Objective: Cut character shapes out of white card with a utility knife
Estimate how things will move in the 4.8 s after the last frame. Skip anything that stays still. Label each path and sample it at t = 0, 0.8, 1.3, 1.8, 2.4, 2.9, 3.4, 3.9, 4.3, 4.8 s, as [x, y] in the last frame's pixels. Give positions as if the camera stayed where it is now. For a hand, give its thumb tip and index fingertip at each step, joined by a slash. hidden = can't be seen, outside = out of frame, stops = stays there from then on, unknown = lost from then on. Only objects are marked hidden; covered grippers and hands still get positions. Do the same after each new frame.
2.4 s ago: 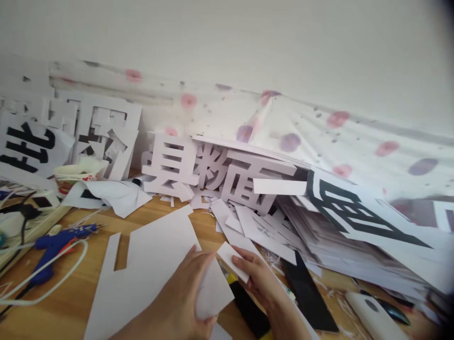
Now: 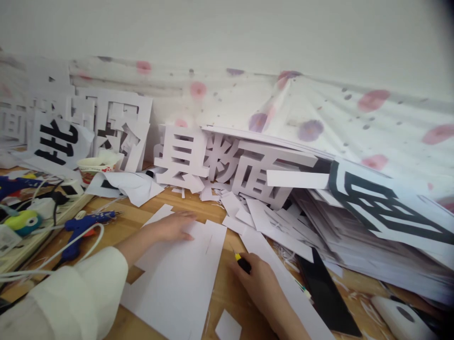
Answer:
large notched white card sheet: [177, 276] [180, 286] [179, 293] [171, 288] [179, 266] [170, 257] stops
yellow and black utility knife: [245, 266] [248, 266] [248, 270] [245, 263] [243, 254] [201, 228] [196, 227] [199, 225] [203, 223] [204, 223]
left hand: [191, 236]/[198, 218] [191, 256]/[187, 225] [182, 257]/[176, 226] [171, 252]/[173, 220] [189, 261]/[200, 237] [189, 256]/[195, 236] [189, 246]/[191, 226] [187, 246]/[194, 226] [182, 228]/[170, 199] [180, 225]/[172, 197]
right hand: [236, 261]/[235, 260] [238, 253]/[240, 270] [240, 264]/[237, 264] [240, 256]/[236, 258] [241, 257]/[240, 263] [204, 230]/[204, 225] [200, 232]/[201, 216] [204, 229]/[203, 216] stops

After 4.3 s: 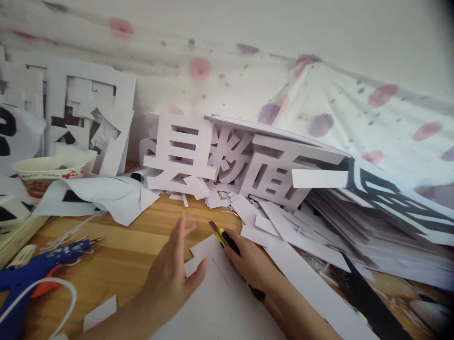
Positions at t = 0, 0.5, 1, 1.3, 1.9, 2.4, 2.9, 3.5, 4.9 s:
yellow and black utility knife: [232, 246] [233, 246] [232, 246] [232, 247] [231, 246] [231, 247] [229, 253] [217, 260] [216, 258]
left hand: [202, 257]/[183, 217] [198, 253]/[187, 214] [197, 250]/[174, 213] [193, 243]/[167, 212] [191, 245]/[182, 211] [196, 255]/[188, 218] [202, 276]/[205, 258] [208, 285]/[207, 258] [207, 285]/[205, 256]
right hand: [229, 246]/[222, 232] [229, 246]/[221, 232] [229, 247]/[221, 233] [228, 247]/[221, 233] [228, 246]/[221, 233] [227, 248]/[221, 233] [229, 254]/[223, 233] [225, 265]/[213, 238] [223, 260]/[211, 238]

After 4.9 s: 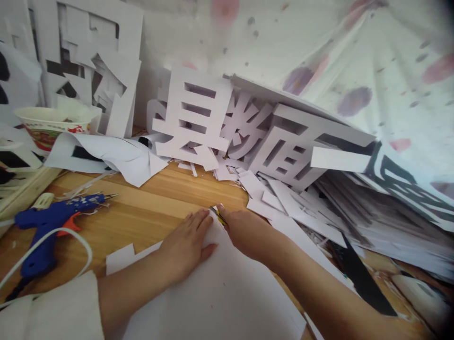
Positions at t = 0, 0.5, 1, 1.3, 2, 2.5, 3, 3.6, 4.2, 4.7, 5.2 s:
yellow and black utility knife: [223, 222] [223, 223] [226, 229] [228, 234] [232, 240] [236, 245] [239, 251] [243, 258] [249, 265] [252, 271] hidden
right hand: [230, 224]/[219, 205] [230, 228]/[220, 206] [235, 236]/[223, 211] [237, 242]/[226, 215] [245, 251]/[229, 223] [249, 255]/[232, 227] unknown

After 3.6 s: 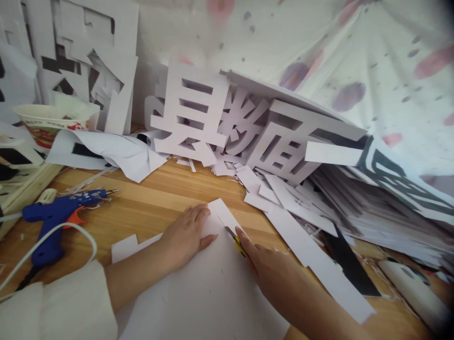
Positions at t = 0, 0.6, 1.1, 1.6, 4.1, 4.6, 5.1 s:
yellow and black utility knife: [240, 247] [245, 253] [248, 258] hidden hidden hidden hidden
right hand: [257, 259]/[238, 228] [263, 267]/[241, 234] [280, 284]/[246, 242] unknown

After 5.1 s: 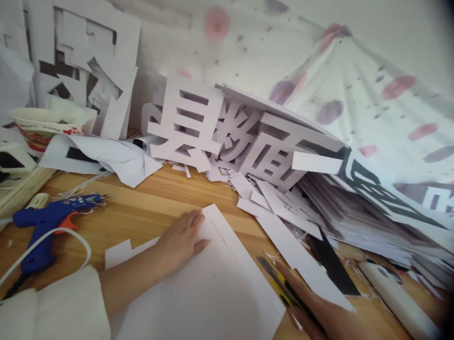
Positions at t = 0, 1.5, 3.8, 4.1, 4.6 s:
large notched white card sheet: [193, 285] [193, 285] [193, 285] [193, 285] [194, 276]
yellow and black utility knife: hidden [218, 226] hidden [291, 307] [247, 223]

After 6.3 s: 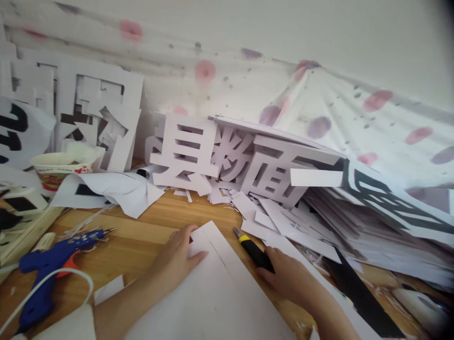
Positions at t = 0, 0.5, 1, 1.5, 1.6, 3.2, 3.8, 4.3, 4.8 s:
large notched white card sheet: [195, 302] [197, 309] [195, 315] [195, 315] [195, 315] [195, 315] [195, 315] [192, 312] [200, 312]
yellow and black utility knife: [255, 253] [219, 249] [216, 251] [221, 254] [226, 262] hidden hidden [296, 305] [267, 275]
left hand: [202, 249]/[198, 229] [203, 251]/[201, 237] [204, 251]/[203, 237] [202, 252]/[203, 240] [202, 251]/[203, 240] [202, 251]/[203, 240] [203, 250]/[202, 239] [205, 246]/[200, 232] outside/[212, 263]
right hand: [263, 266]/[263, 258] [232, 256]/[223, 240] [229, 261]/[221, 243] [232, 260]/[221, 245] [240, 273]/[228, 257] unknown

